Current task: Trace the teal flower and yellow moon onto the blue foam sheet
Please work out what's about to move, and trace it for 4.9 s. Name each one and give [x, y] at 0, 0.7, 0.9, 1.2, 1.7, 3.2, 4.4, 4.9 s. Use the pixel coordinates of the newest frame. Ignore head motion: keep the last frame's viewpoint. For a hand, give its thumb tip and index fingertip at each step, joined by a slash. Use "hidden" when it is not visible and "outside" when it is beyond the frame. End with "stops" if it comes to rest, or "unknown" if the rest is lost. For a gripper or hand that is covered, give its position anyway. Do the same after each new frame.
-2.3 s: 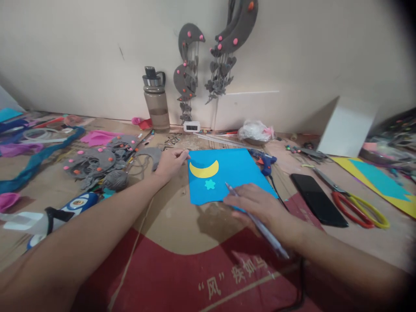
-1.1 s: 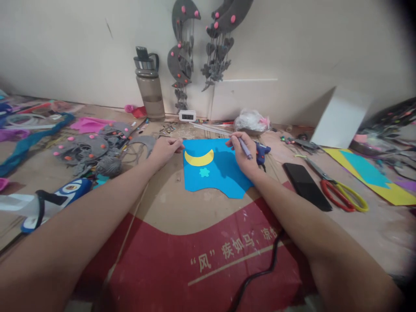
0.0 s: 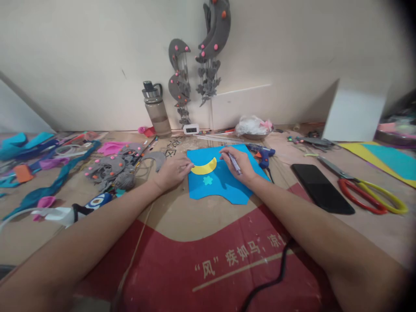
purple pen: [234, 162] [236, 160] [232, 165] [227, 173] [227, 172] [227, 169] [228, 168] [231, 163]
left hand: [193, 165]/[194, 169] [198, 176]/[200, 177] [198, 176]/[201, 178] [198, 175]/[200, 177] [189, 164]/[192, 168] [197, 175]/[199, 177] [197, 176]/[202, 172] [202, 178]/[204, 176]
right hand: [222, 155]/[219, 155] [224, 152]/[222, 152] [219, 158]/[215, 158] [212, 168]/[210, 170] [212, 168]/[210, 169] [213, 164]/[213, 166] [214, 163]/[213, 165] [218, 158]/[216, 161]

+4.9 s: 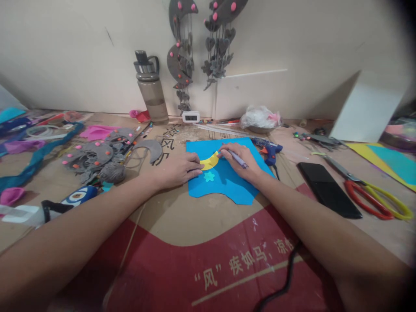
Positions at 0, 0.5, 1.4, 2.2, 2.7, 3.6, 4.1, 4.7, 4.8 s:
purple pen: [236, 158] [234, 161] [227, 162] [238, 154] [226, 165] stops
left hand: [202, 173]/[205, 170] [200, 171]/[205, 168] [201, 171]/[205, 169] [201, 171]/[206, 169] [197, 167]/[200, 166] [194, 165]/[192, 172] stops
right hand: [222, 151]/[219, 155] [215, 162]/[216, 155] [211, 168]/[213, 153] [222, 151]/[222, 147] [215, 160]/[215, 157] [220, 156]/[219, 155] stops

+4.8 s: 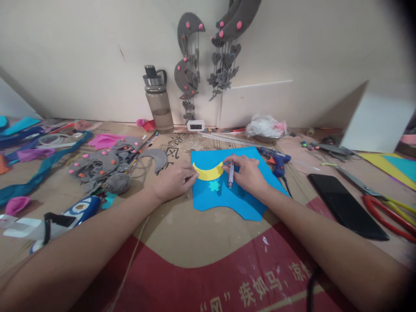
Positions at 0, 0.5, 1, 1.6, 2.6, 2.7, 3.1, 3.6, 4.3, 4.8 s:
left hand: [199, 176]/[196, 182] [199, 176]/[196, 181] [199, 175]/[197, 181] [198, 175]/[196, 181] [199, 175]/[197, 181] [199, 175]/[197, 180] [198, 174]/[196, 180] [199, 175]/[197, 180] [195, 169]/[195, 173] [200, 181]/[204, 178]

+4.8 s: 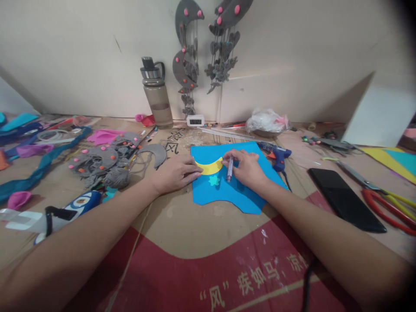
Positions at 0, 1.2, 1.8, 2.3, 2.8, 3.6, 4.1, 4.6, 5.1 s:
right hand: [225, 162]/[223, 161] [217, 170]/[222, 158] [216, 173]/[222, 159] [217, 172]/[222, 159] [223, 161]/[223, 159] [225, 166]/[223, 159] stops

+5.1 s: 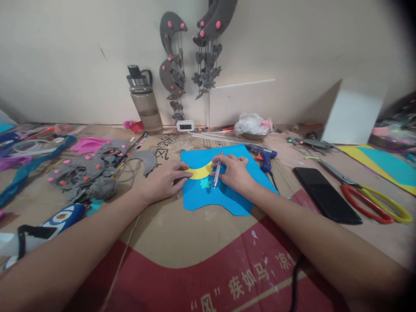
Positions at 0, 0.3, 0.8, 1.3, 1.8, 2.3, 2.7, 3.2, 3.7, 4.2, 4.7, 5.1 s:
yellow moon cutout: [201, 172] [200, 173] [200, 173] [202, 173] [204, 172] [204, 172] [205, 171] [206, 171] [208, 168] stops
purple pen: [218, 171] [217, 170] [218, 172] [218, 170] [218, 171] [218, 171] [218, 171] [218, 172] [227, 162] [229, 146] [225, 149] [227, 150]
left hand: [187, 179]/[193, 176] [186, 179]/[190, 174] [187, 178]/[193, 177] [187, 179]/[198, 178] [188, 179]/[198, 181] [189, 180]/[200, 178] [192, 179]/[202, 176] [199, 179]/[208, 174] [206, 184]/[210, 174] [208, 186]/[210, 174] stops
right hand: [214, 171]/[212, 164] [214, 171]/[212, 164] [214, 171]/[212, 164] [215, 171]/[213, 164] [214, 171]/[213, 163] [214, 171]/[213, 164] [214, 171]/[213, 163] [213, 170]/[213, 164] [217, 159]/[213, 159] [213, 149]/[213, 153] stops

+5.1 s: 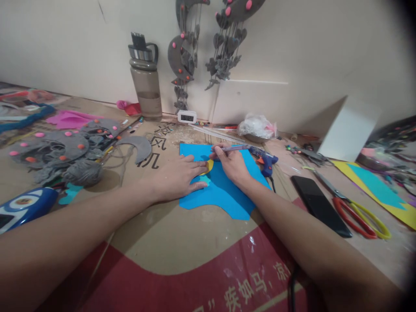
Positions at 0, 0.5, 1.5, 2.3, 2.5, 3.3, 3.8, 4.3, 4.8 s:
right hand: [216, 146]/[213, 148] [217, 147]/[215, 150] [216, 149]/[216, 154] [213, 150]/[214, 159] [212, 150]/[214, 160] [211, 151]/[213, 160] [212, 151]/[212, 157] [213, 151]/[213, 157] [217, 146]/[215, 149]

